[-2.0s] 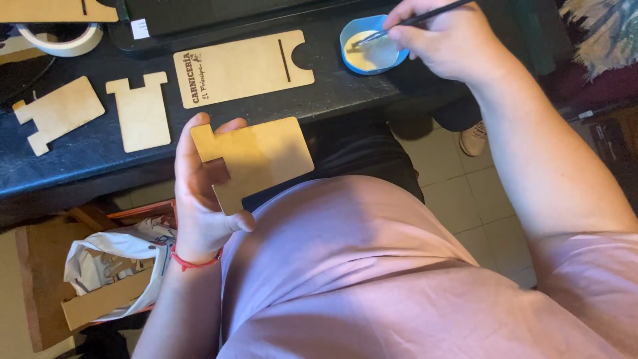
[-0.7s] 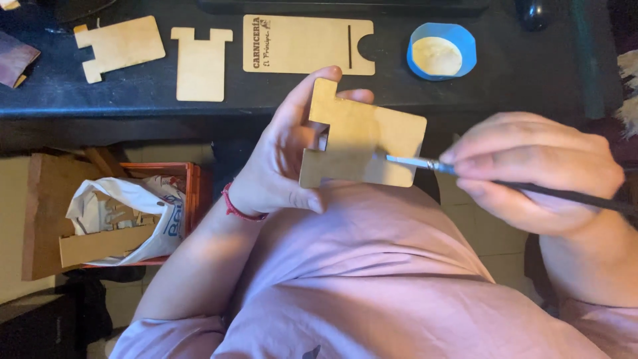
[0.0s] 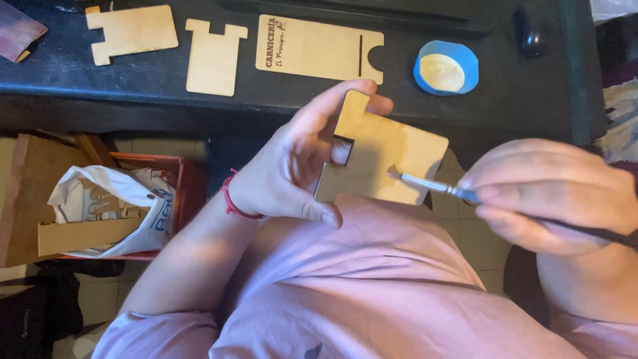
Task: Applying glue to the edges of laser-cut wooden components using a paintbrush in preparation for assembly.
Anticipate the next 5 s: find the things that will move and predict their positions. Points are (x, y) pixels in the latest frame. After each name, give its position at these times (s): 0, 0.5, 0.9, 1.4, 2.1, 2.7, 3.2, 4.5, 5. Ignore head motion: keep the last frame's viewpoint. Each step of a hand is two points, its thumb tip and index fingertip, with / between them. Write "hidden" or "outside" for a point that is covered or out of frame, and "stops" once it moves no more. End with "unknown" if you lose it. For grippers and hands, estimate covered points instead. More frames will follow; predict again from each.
notched wooden piece: (381, 155) (378, 165) (371, 170) (375, 160) (371, 163) (366, 163) (367, 168) (362, 161) (363, 152)
paintbrush with black and blue handle: (508, 209) (522, 179) (522, 185) (513, 233) (503, 188) (486, 199) (514, 169) (489, 225) (491, 228)
left hand: (332, 223)/(374, 89) (339, 238)/(375, 94) (330, 242)/(375, 101) (315, 229)/(369, 90) (313, 229)/(373, 87) (318, 231)/(371, 84) (318, 237)/(370, 88) (313, 236)/(363, 83) (304, 228)/(366, 80)
right hand: (481, 209)/(485, 199) (513, 183)/(513, 167) (502, 185)/(504, 176) (485, 237)/(482, 226) (477, 181)/(481, 168) (457, 190)/(459, 173) (496, 173)/(502, 150) (448, 218)/(467, 217) (468, 229)/(459, 214)

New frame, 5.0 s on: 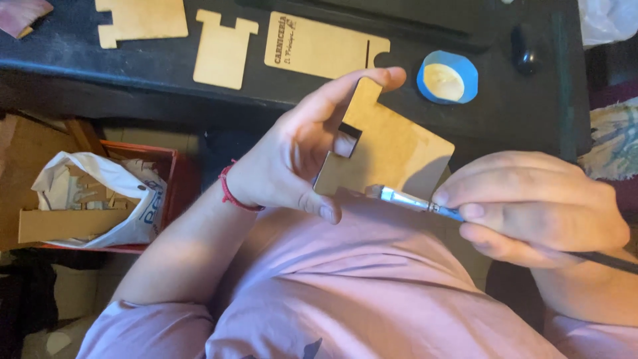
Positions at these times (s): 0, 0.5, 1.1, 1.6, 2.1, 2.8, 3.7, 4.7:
notched wooden piece: (385, 147) (380, 147) (381, 150) (380, 150) (384, 153) (390, 159) (387, 153) (393, 154)
paintbrush with black and blue handle: (498, 227) (487, 236) (532, 166) (510, 233) (548, 160) (570, 157) (536, 172) (520, 217)
left hand: (329, 216)/(387, 79) (323, 215)/(381, 75) (324, 215)/(379, 75) (323, 220)/(379, 78) (325, 217)/(379, 75) (323, 226)/(383, 76) (332, 228)/(380, 72) (337, 230)/(382, 77)
right hand: (476, 228)/(468, 213) (455, 242)/(458, 225) (525, 148)/(528, 159) (487, 237)/(469, 212) (551, 144)/(560, 160) (598, 132)/(550, 130) (521, 148)/(501, 148) (493, 223)/(509, 211)

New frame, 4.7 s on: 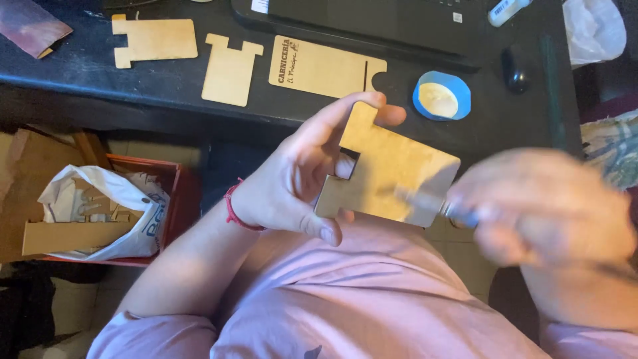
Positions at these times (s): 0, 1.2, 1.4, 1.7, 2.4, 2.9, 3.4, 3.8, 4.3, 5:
notched wooden piece: (389, 169) (351, 160) (325, 163) (321, 164) (319, 166) (346, 163) (385, 155) (385, 159) (385, 159) (385, 166)
paintbrush with black and blue handle: (508, 227) (584, 107) (523, 106) (498, 90) (490, 84) (525, 79) (516, 188) (519, 210) (512, 217) (519, 228)
left hand: (337, 238)/(378, 99) (307, 231)/(333, 98) (297, 223)/(295, 105) (296, 218)/(292, 110) (295, 217)/(291, 115) (319, 202)/(320, 110) (348, 197)/(365, 95) (347, 209)/(365, 100) (348, 209)/(364, 97) (346, 216)/(370, 105)
right hand: (484, 233)/(498, 222) (615, 91)/(577, 94) (493, 95)/(494, 101) (469, 89)/(469, 87) (474, 85)/(473, 87) (550, 61)/(536, 79) (498, 191)/(506, 176) (506, 217)/(511, 201) (484, 228)/(493, 210) (504, 248)/(507, 223)

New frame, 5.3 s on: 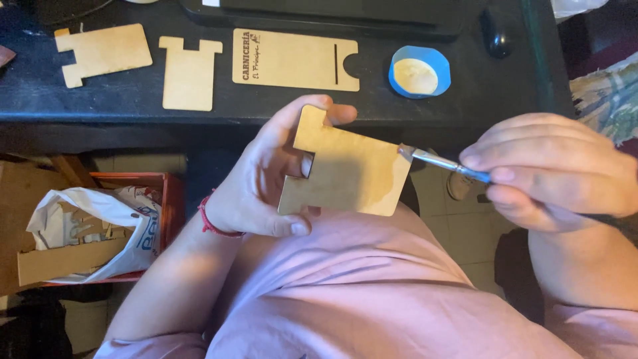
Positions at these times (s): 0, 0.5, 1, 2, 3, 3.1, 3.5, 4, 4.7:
notched wooden piece: (346, 168) (347, 173) (340, 169) (340, 167) (335, 156) (337, 154) stops
paintbrush with black and blue handle: (513, 184) (524, 192) (516, 200) (500, 205) (495, 243) (490, 210) (499, 183) (485, 226) (481, 218)
left hand: (307, 228)/(326, 104) (308, 233)/(329, 109) (292, 233)/(318, 105) (300, 231)/(318, 107) (303, 217)/(312, 95) (301, 220)/(313, 91) (308, 217)/(319, 96) (308, 216)/(324, 99) (304, 216)/(283, 190)
right hand: (498, 192)/(495, 176) (530, 206)/(517, 185) (526, 219)/(513, 196) (489, 196)/(485, 201) (466, 250)/(461, 233) (489, 216)/(489, 209) (485, 184)/(494, 169) (449, 223)/(476, 225) (455, 220)/(468, 213)

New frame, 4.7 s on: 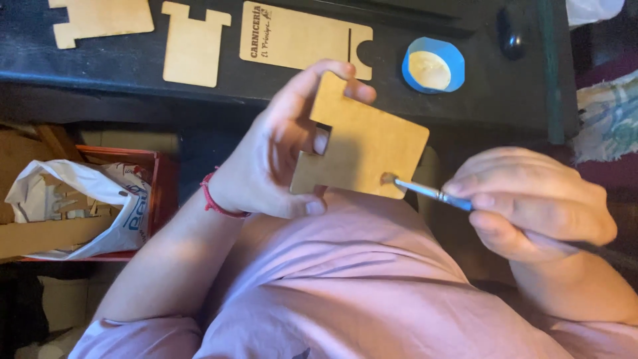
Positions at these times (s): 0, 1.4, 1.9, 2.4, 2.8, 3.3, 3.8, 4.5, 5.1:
notched wooden piece: (362, 142) (358, 143) (353, 148) (350, 148) (346, 129) (348, 131) (351, 139) (349, 130) (351, 136)
paintbrush with black and blue handle: (503, 217) (485, 232) (499, 174) (506, 201) (499, 222) (504, 240) (508, 183) (523, 240) (535, 177)
left hand: (321, 203)/(294, 174) (318, 210)/(355, 72) (312, 210)/(353, 76) (308, 206)/(346, 71) (302, 185)/(329, 53) (299, 193)/(336, 52) (308, 211)/(344, 67) (308, 192)/(334, 54) (315, 192)/(342, 66)
right hand: (476, 218)/(488, 211) (455, 239)/(457, 220) (499, 147)/(495, 172) (496, 207)/(521, 205) (491, 234)/(493, 223) (468, 252)/(481, 227) (502, 175)/(492, 182) (514, 251)/(512, 233) (536, 178)/(531, 164)

